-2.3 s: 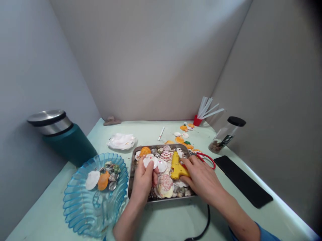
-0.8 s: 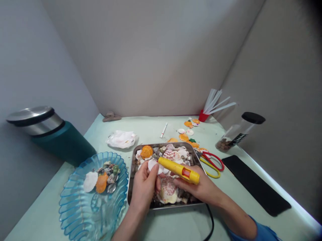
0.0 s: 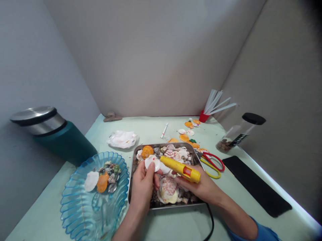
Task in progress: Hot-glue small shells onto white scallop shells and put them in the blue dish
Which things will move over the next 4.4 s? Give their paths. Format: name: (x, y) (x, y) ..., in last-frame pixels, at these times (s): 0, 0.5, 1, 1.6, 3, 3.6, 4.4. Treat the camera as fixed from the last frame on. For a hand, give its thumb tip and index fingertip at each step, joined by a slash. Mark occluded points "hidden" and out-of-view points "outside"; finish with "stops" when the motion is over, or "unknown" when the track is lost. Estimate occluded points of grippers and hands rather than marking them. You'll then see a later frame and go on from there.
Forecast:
left hand: (156, 162)/(156, 164) (159, 163)/(157, 170) stops

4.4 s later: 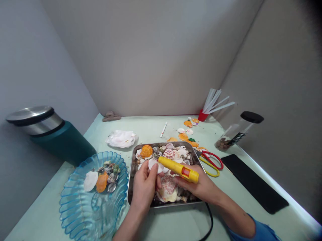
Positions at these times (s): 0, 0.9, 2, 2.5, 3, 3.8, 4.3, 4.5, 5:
yellow hot glue gun: (180, 170) (180, 169) (180, 169) (176, 171) (172, 180) stops
white scallop shell: (155, 165) (152, 164) (150, 162) (151, 163) (159, 169) (163, 174) (161, 177) stops
left hand: (159, 163)/(158, 170) (156, 162)/(155, 168) (153, 161)/(153, 166) (153, 162)/(153, 167) (162, 165)/(161, 169) (159, 163)/(162, 175) unknown
right hand: (174, 179)/(172, 176) (174, 179)/(173, 177) (174, 178)/(173, 176) (184, 178)/(180, 169) (172, 165)/(171, 169) (171, 168)/(174, 179) (170, 172)/(175, 184) stops

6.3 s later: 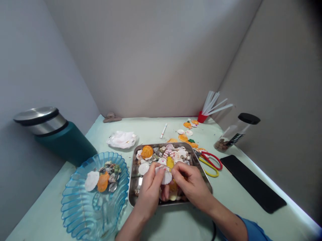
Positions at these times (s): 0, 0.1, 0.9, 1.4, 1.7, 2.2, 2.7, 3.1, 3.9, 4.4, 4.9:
yellow hot glue gun: (172, 177) (172, 177) (175, 178) (190, 156) (180, 172) (177, 174) stops
white scallop shell: (165, 175) (165, 175) (152, 166) (151, 166) (151, 165) (153, 166) (151, 166) (150, 165) (153, 167) (150, 165) (153, 167)
left hand: (164, 168)/(165, 175) (164, 168)/(165, 174) (153, 160)/(154, 165) (153, 160)/(153, 164) (153, 159)/(153, 162) (155, 161)/(155, 165) (153, 160)/(153, 165) (152, 160)/(152, 165) (155, 162)/(155, 165) (152, 159)/(151, 165) (155, 161)/(155, 164)
right hand: (173, 170)/(177, 181) (173, 170)/(177, 181) (181, 185)/(181, 176) (191, 170)/(185, 157) (173, 180)/(175, 179) (173, 183)/(175, 185) (175, 181)/(176, 185) (174, 180)/(178, 185) (175, 183)/(175, 184) (174, 181)/(176, 184) (174, 181)/(176, 184)

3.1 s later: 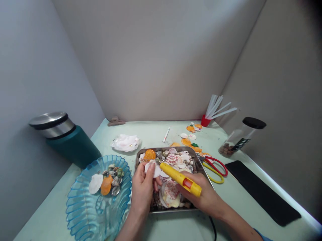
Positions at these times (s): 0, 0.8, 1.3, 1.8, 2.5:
right hand: (177, 185)/(181, 190) (178, 188)/(178, 190) (177, 186)/(179, 189) (177, 186)/(179, 189) (189, 181)/(182, 172)

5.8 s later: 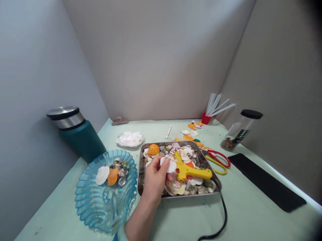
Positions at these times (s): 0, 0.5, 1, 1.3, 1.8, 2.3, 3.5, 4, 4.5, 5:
yellow hot glue gun: (186, 171) (186, 171) (186, 171) (182, 170) (200, 151) (188, 167) (188, 169) (189, 167) (193, 163) (186, 166)
white scallop shell: (169, 165) (168, 165) (167, 164) (165, 163) (164, 160) (162, 159) (166, 163) (163, 160) (166, 161) (166, 162)
left hand: (171, 158)/(170, 163) (170, 159)/(169, 164) (168, 158)/(167, 164) (165, 158)/(164, 163) (166, 155)/(165, 159) (164, 156)/(164, 159) (166, 157)/(168, 164) (164, 156)/(164, 162) stops

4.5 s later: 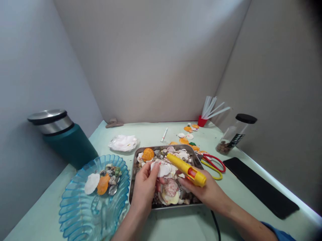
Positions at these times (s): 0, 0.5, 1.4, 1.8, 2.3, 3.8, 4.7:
yellow hot glue gun: (187, 170) (180, 172) (176, 177) stops
white scallop shell: (159, 168) (159, 169) (167, 172) stops
left hand: (161, 163)/(160, 169) (160, 163)/(160, 169) (164, 165)/(166, 164) (161, 163)/(165, 166) (161, 164)/(163, 167) (163, 173)/(164, 166) (169, 169)/(171, 172)
right hand: (180, 179)/(181, 179) (187, 180)/(183, 169) (176, 168)/(177, 177) (175, 173)/(175, 180) (175, 176)/(176, 182) (181, 181)/(172, 176) (178, 173)/(173, 168)

